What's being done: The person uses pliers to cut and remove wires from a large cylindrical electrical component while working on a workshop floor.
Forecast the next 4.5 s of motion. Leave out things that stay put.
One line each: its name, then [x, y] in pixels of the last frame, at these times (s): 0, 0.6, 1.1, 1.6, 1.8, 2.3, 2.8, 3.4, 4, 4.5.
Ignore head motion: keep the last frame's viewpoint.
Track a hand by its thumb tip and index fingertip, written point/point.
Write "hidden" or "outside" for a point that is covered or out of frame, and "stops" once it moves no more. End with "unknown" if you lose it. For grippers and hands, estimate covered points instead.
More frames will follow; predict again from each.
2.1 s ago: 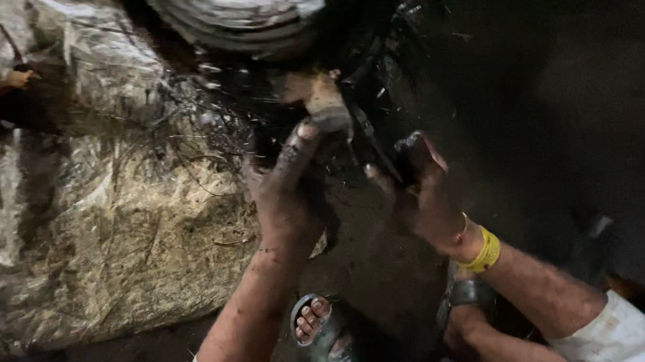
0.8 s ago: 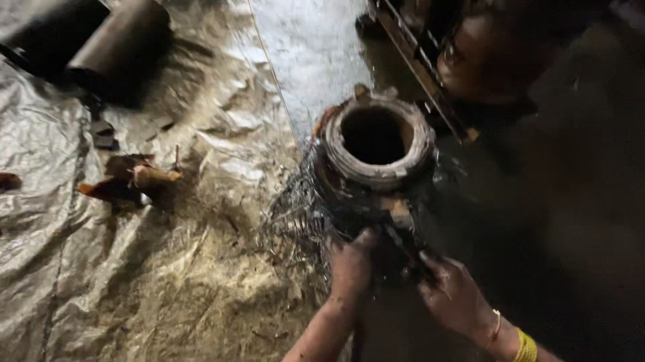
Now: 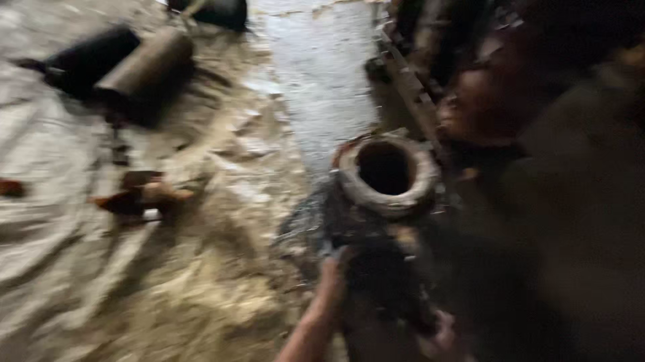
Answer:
red-handled pliers: [385, 314] [382, 292] [463, 296] outside outside [371, 354] [367, 339] [364, 343] [357, 330] [402, 348]
large cylindrical wire-wound coil: [378, 216] [350, 249] [353, 266] [357, 253] [359, 262] [351, 256] [354, 260] [351, 254] [349, 257] [353, 252]
left hand: [343, 254]/[360, 253] [339, 288]/[339, 279] [322, 292]/[331, 294] [342, 294]/[340, 290] [352, 291]/[334, 284] [338, 286]/[339, 284] [336, 291]/[334, 286] [314, 322]/[345, 294] [333, 300]/[324, 291] [325, 285]/[329, 287]
right hand: [407, 334]/[398, 314] [365, 305]/[371, 280] [431, 311]/[441, 303] outside/[396, 354] outside outside outside/[358, 361] outside [362, 358]/[351, 341] [403, 346]/[402, 332]

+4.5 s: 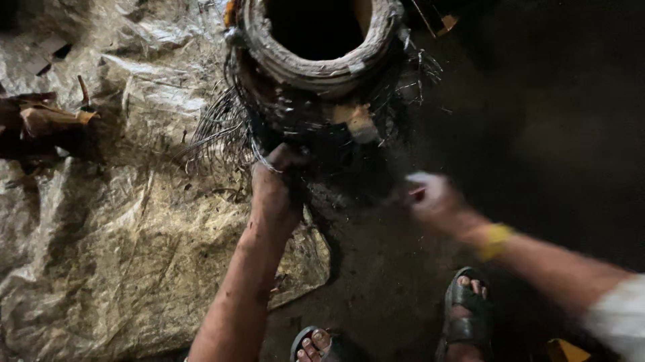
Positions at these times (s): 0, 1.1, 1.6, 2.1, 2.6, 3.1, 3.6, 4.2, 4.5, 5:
red-handled pliers: [413, 191] [444, 74] [487, 141] [415, 202] [408, 167] [399, 153] [409, 164] [408, 154] [407, 151] [403, 179]
large cylindrical wire-wound coil: [319, 90] [315, 77] [315, 77] [315, 77] [313, 79] [318, 70] [307, 104] [275, 119] [304, 100] [327, 77]
left hand: [298, 151]/[305, 151] [211, 169]/[217, 168] [204, 129]/[191, 123] [328, 134]/[263, 118] [330, 130]/[328, 129] [320, 115]/[319, 111] [339, 139]/[334, 130] [343, 125]/[343, 127] [337, 138]/[333, 144] [364, 144]/[359, 135]
right hand: [414, 188]/[411, 175] [430, 81]/[426, 71] [454, 151]/[462, 136] [418, 213]/[412, 202] [415, 190]/[416, 185] [411, 185]/[401, 170] [407, 178]/[412, 162] [417, 184]/[422, 178] [414, 174]/[415, 171] [413, 202]/[406, 208]

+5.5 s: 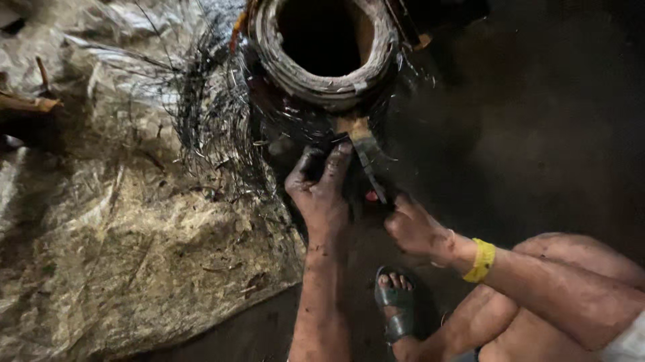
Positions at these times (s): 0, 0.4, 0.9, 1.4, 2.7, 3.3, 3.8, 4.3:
red-handled pliers: [373, 185] [383, 189] [386, 179] [382, 181] [388, 219] [378, 199] [369, 186] [385, 167]
large cylindrical wire-wound coil: [317, 96] [324, 96] [323, 96] [322, 100] [311, 108] [322, 106] [332, 108] [331, 108]
left hand: [345, 148]/[340, 146] [343, 150]/[341, 146] [344, 152]/[337, 149] [341, 154]/[340, 146] [316, 134]/[304, 125] [327, 144]/[311, 125] [332, 146]/[318, 126] [326, 150]/[319, 133]
right hand: [395, 192]/[375, 188] [383, 228]/[378, 225] [393, 200]/[383, 192] [364, 207]/[362, 194] [382, 231]/[388, 225] [386, 220]/[360, 210] [373, 201]/[368, 213] [383, 192]/[382, 182]

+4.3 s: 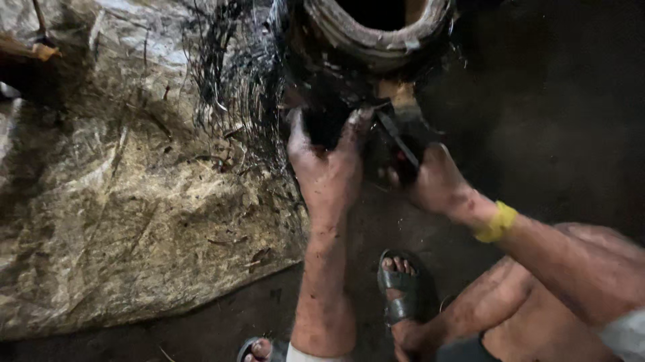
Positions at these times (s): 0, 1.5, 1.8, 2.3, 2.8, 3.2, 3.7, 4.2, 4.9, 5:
red-handled pliers: [398, 147] [384, 169] [397, 144] [388, 180] [398, 144] [381, 177] [396, 197] [388, 167] [389, 160] [391, 160]
large cylindrical wire-wound coil: [361, 70] [365, 73] [365, 73] [371, 65] [377, 68] [366, 64] [371, 65] [376, 67] [377, 63] [378, 71]
left hand: [347, 120]/[341, 101] [342, 113]/[330, 97] [348, 115]/[335, 97] [338, 110]/[328, 92] [353, 116]/[341, 98] [336, 114]/[326, 96] [348, 114]/[337, 89] [352, 114]/[346, 94] stops
right hand: [395, 172]/[394, 162] [380, 210]/[370, 199] [395, 157]/[387, 142] [371, 218]/[382, 210] [408, 169]/[388, 156] [367, 202]/[369, 210] [392, 209]/[397, 217] [398, 182]/[380, 187] [371, 192]/[366, 182] [366, 186]/[367, 162]

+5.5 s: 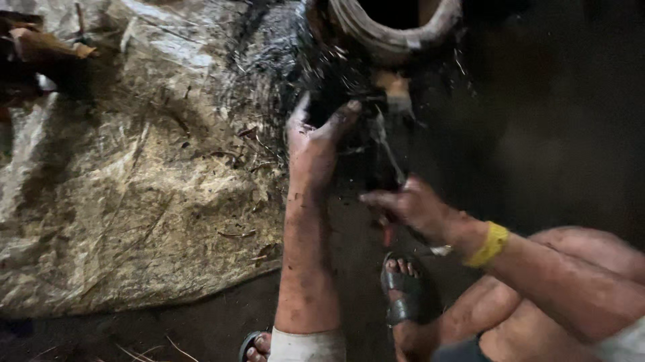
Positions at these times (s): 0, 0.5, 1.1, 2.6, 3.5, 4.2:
red-handled pliers: [387, 173] [382, 143] [394, 159] [528, 40] [402, 180] [407, 171]
large cylindrical wire-wound coil: [375, 62] [369, 73] [380, 79] [350, 79] [367, 89] [374, 85]
left hand: [353, 107]/[353, 93] [355, 106]/[333, 90] [361, 116]/[341, 98] [192, 74]/[224, 75] [368, 93]/[336, 72] [335, 80]/[336, 79]
right hand: [376, 202]/[377, 204] [373, 152]/[370, 127] [379, 170]/[373, 162] [505, 101]/[507, 87] [393, 198]/[394, 193] [414, 195]/[399, 193]

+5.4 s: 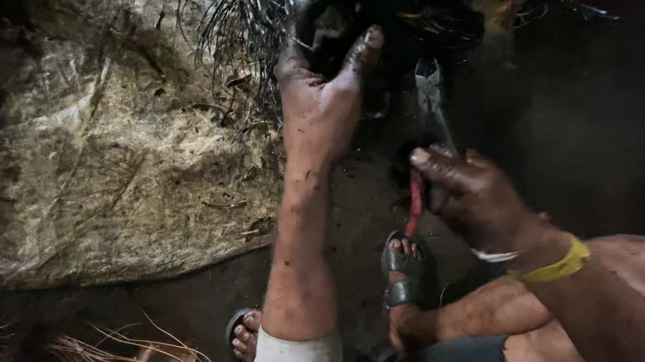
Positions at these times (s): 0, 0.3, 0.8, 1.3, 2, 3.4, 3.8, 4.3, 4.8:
red-handled pliers: [431, 139] [417, 138] [424, 136] [418, 133] [453, 162] [418, 129] [397, 158] [373, 192] [407, 193]
large cylindrical wire-wound coil: [403, 30] [408, 37] [412, 25] [409, 26] [421, 24] [413, 14] [421, 18] [411, 10] [400, 24]
left hand: [358, 48]/[356, 14] [385, 51]/[368, 14] [392, 58]/[356, 35] [393, 66]/[318, 6] [399, 70]/[356, 10] [425, 100]/[414, 69] [418, 102]/[399, 62] [402, 51]/outside [356, 68]/[320, 28]
right hand: [421, 151]/[418, 174] [409, 147]/[402, 151] [414, 163]/[399, 164] [412, 150]/[381, 157] [476, 188]/[434, 190] [405, 179]/[392, 182] [381, 162]/[379, 152] [367, 210]/[361, 199] [395, 207]/[392, 217]

